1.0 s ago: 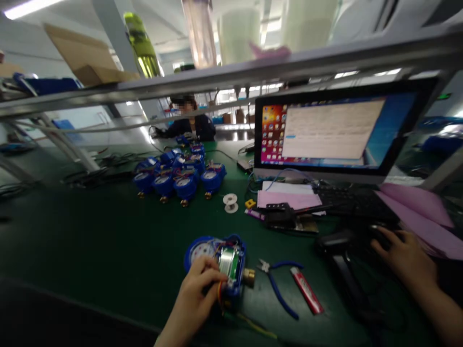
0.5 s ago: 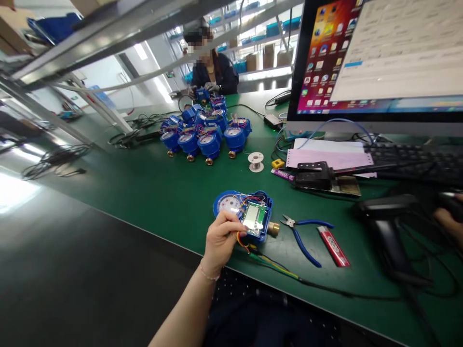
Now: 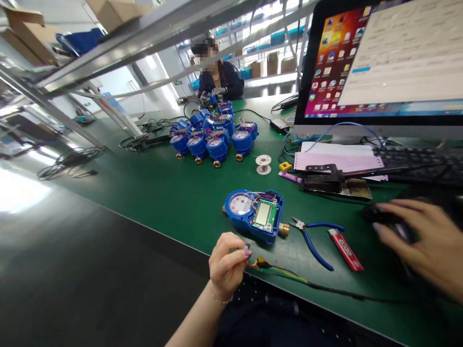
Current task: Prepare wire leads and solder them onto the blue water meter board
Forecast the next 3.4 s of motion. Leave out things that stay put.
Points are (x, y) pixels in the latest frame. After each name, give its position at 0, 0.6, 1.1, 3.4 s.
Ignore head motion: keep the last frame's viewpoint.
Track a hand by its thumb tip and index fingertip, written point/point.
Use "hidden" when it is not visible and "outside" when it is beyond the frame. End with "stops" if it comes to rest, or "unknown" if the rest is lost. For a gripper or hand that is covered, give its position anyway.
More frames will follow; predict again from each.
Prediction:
multicolored test cable with connector: (266, 265) (273, 273) (300, 267) (310, 207)
left hand: (245, 254)/(250, 254) (254, 266)/(260, 269) (257, 264)/(263, 252) (259, 242)/(251, 223)

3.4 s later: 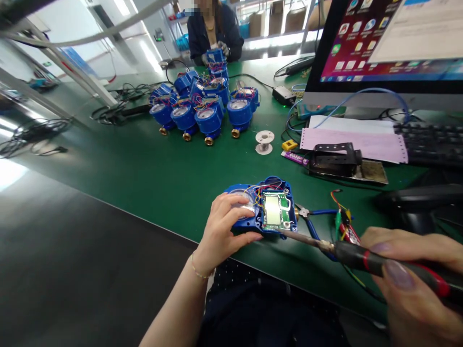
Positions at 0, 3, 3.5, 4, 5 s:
black and red soldering iron: (383, 266) hidden (368, 217) (370, 222) (375, 232)
left hand: (261, 237)/(252, 216) (259, 223)/(259, 224) stops

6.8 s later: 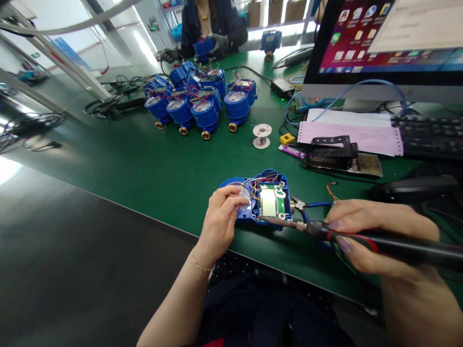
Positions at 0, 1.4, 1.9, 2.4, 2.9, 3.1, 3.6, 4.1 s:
black and red soldering iron: (369, 242) (367, 236) (383, 237) (376, 242) (372, 238) (371, 239) (372, 245) (372, 243)
left hand: (237, 205)/(248, 203) (256, 217)/(254, 218) (223, 226)/(221, 231) (185, 255)/(191, 248) (252, 216)/(253, 217) (255, 215)/(256, 218) stops
right hand: (336, 238)/(336, 233) (340, 235)/(339, 226) (366, 234)/(368, 222) (353, 234)/(356, 226) (341, 235)/(342, 226) (342, 236)/(344, 228) (339, 239)/(341, 233) (337, 237)/(340, 232)

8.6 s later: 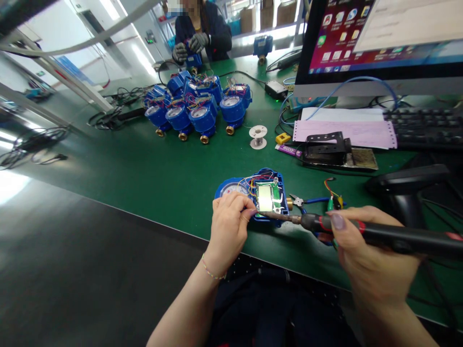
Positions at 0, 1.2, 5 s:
left hand: (249, 207)/(253, 213) (251, 205)/(254, 211) (258, 86)/(253, 89)

